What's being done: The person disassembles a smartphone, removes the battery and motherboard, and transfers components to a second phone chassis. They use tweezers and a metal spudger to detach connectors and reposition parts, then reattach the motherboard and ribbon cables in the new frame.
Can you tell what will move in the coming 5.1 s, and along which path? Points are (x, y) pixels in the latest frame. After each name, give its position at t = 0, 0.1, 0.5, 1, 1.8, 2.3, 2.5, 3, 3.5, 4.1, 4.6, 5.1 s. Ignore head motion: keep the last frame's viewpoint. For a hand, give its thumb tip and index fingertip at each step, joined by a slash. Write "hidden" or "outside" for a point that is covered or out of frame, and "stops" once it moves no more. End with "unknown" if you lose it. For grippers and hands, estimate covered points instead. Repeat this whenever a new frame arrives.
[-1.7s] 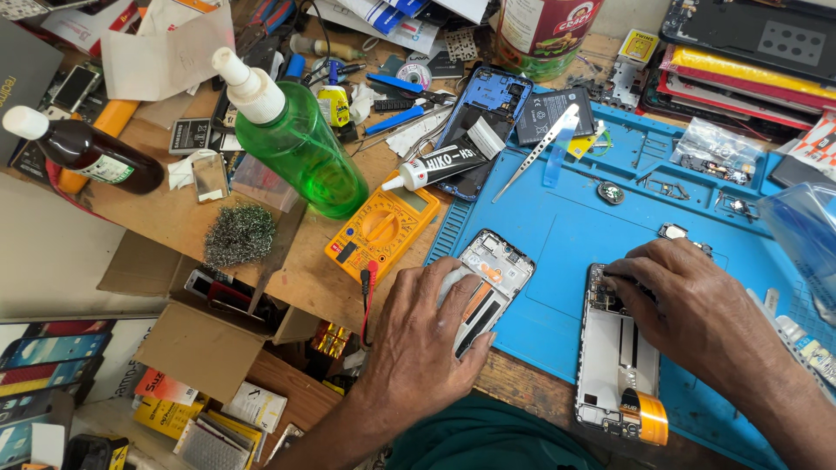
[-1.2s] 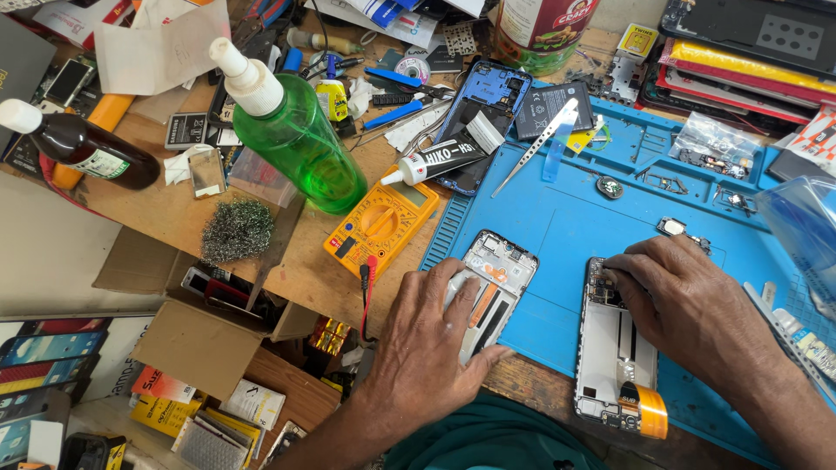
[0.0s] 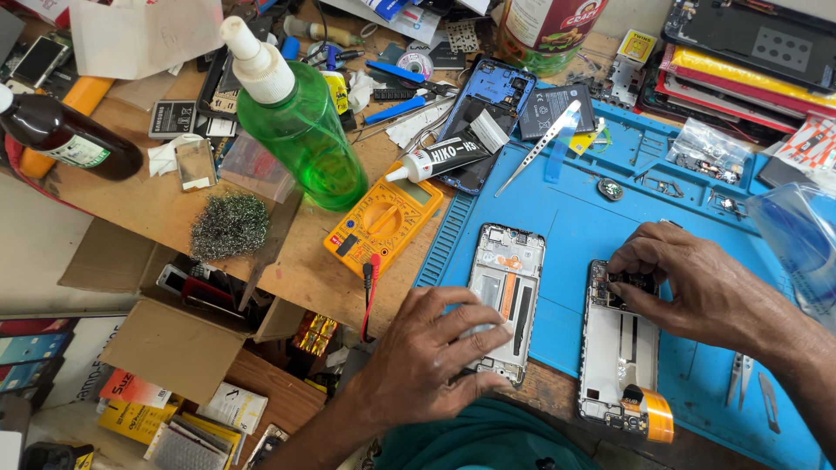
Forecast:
small square camera module: (615, 278) (617, 278) (520, 233) (492, 225) (490, 227) (501, 233) (501, 235) (501, 242) hidden hidden (611, 283) (637, 280)
left hand: (502, 392)/(504, 336) (501, 384)/(505, 321) (508, 391)/(506, 312) (506, 388)/(503, 308) (505, 386)/(502, 307) (466, 293)/(495, 256) (481, 253)/(494, 226) (479, 245)/(483, 234) (478, 253)/(482, 241) (473, 258)/(483, 245) (589, 280)/(583, 271) (631, 272)/(624, 264)
right hand: (618, 293)/(622, 276) (618, 293)/(620, 275) (535, 247)/(528, 232) (512, 232)/(503, 221) (520, 238)/(505, 226) (618, 255)/(600, 232) (693, 326)/(695, 298) (690, 398)/(704, 375) (675, 402)/(687, 383) (670, 410)/(676, 390) (703, 361)/(711, 328) (651, 301)/(650, 282)

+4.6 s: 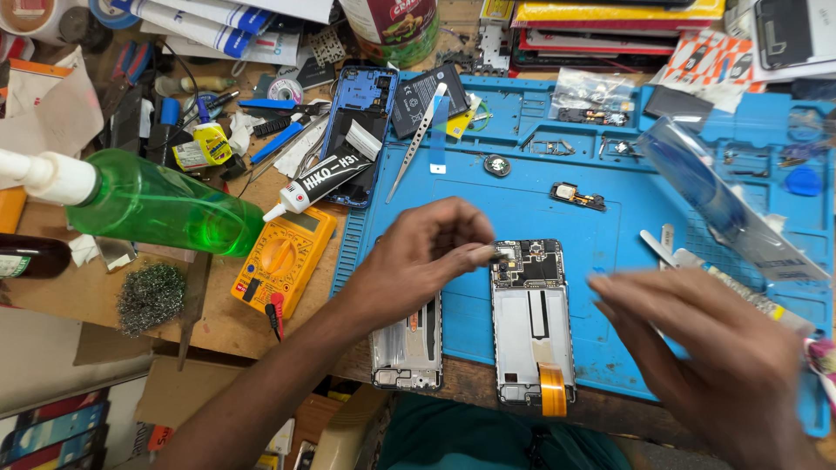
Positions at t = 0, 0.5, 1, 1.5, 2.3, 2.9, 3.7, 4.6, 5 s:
small square camera module: (503, 255) (524, 247) (508, 247) (500, 244) (503, 246) (514, 247) (523, 249) (631, 246) (633, 247)
left hand: (488, 254)/(485, 245) (525, 236)/(528, 225) (489, 286)/(492, 244) (486, 286)/(491, 245) (466, 274)/(504, 244) (456, 274)/(506, 245) (507, 256)/(508, 241) (500, 270)/(508, 233) (504, 271)/(510, 233)
right hand: (611, 313)/(604, 280) (550, 262)/(538, 244) (530, 259)/(524, 242) (535, 263)/(512, 241) (559, 235)/(537, 220) (537, 261)/(529, 241) (528, 256)/(528, 244) (637, 246)/(633, 217) (523, 407)/(618, 325)

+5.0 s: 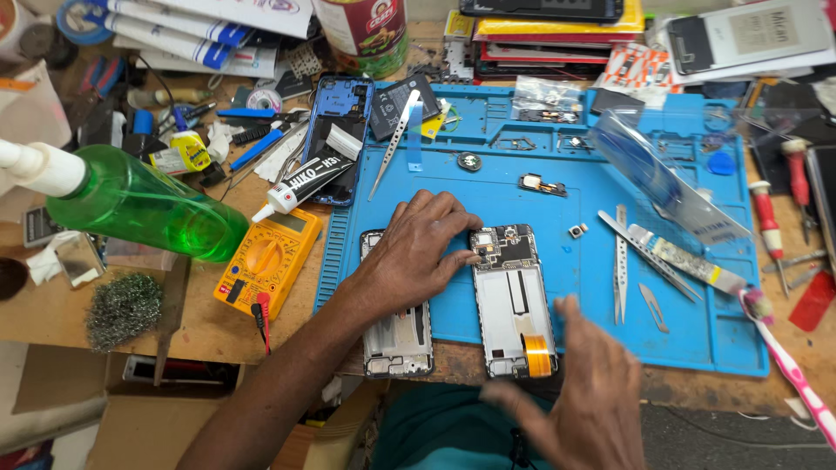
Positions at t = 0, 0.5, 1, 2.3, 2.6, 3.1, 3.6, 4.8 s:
opened phone with motherboard and orange ribbon cable: (513, 302) (538, 308) (502, 287) (511, 303) (509, 304) (510, 309) (509, 308) (516, 304)
thin metal blade: (653, 307) (653, 307) (653, 307) (655, 281) (591, 289) (561, 294) (557, 292) (592, 241)
left hand: (471, 262)/(476, 228) (472, 262)/(471, 241) (497, 259)/(475, 191) (529, 281)/(530, 220) (527, 282)/(527, 220) (528, 286)/(530, 224) (528, 286)/(530, 224) (523, 274)/(533, 215)
right hand: (496, 390)/(574, 303) (535, 395)/(619, 277) (643, 340)/(685, 275) (675, 304)/(661, 283) (610, 306)/(599, 285) (597, 325)/(570, 296) (593, 337)/(569, 298) (604, 285)/(598, 247)

